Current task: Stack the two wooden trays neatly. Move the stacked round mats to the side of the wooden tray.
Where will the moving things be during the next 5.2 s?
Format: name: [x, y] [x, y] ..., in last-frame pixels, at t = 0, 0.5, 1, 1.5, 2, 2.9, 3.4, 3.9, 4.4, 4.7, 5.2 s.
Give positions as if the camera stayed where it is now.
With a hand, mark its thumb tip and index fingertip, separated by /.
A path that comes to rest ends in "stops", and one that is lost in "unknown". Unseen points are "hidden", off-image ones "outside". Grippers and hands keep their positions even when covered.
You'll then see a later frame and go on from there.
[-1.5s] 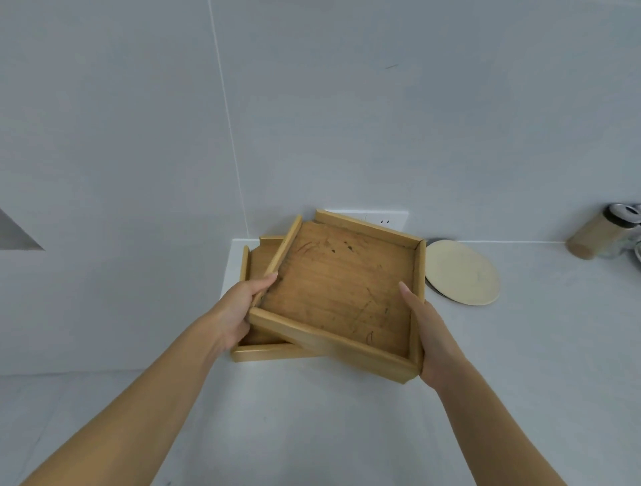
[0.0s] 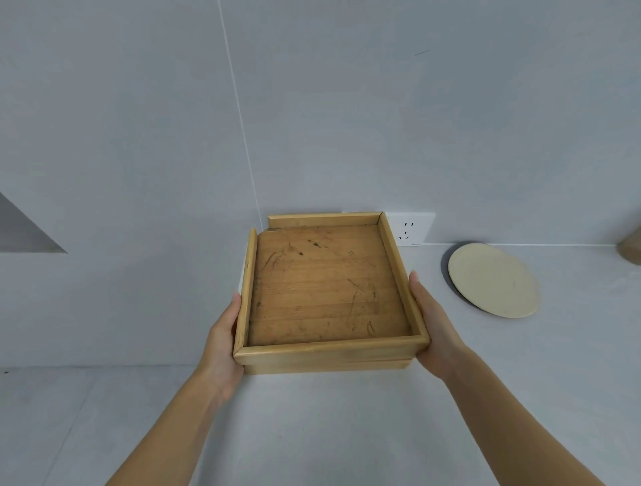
left hand: [243, 290]/[274, 297] [245, 289]/[275, 293] [255, 377]/[259, 327] [268, 358]/[261, 354] [275, 361]/[259, 323] [277, 370]/[261, 347] [273, 369]/[259, 354] [230, 351]/[223, 313] [361, 297]/[289, 211] [546, 320]/[479, 228] outside
right hand: [413, 270]/[375, 282] [414, 279]/[378, 286] [418, 364]/[399, 320] [391, 367]/[397, 357] [382, 363]/[396, 319] [389, 364]/[400, 362] [390, 365]/[401, 361] [410, 363]/[414, 323] [483, 328]/[561, 224] [616, 332]/outside outside

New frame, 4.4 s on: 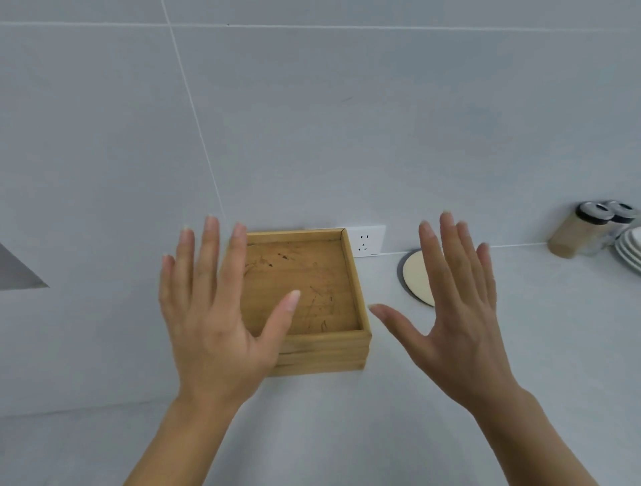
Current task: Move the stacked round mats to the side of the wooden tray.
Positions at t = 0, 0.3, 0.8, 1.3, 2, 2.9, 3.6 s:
stack of round mats: [421, 278] [421, 278] [421, 278] [421, 278] [421, 278] [437, 281] [436, 279]
left hand: [285, 279]/[231, 222] [424, 287]/[373, 225] [580, 277]/[521, 221] [557, 279]/[502, 223] [474, 287]/[427, 258] [450, 309]/[407, 265] [459, 304]/[408, 274]
right hand: [376, 296]/[423, 217] [472, 291]/[526, 209] outside [627, 273]/outside [507, 282]/[521, 235] [460, 305]/[464, 255] [462, 298]/[462, 281]

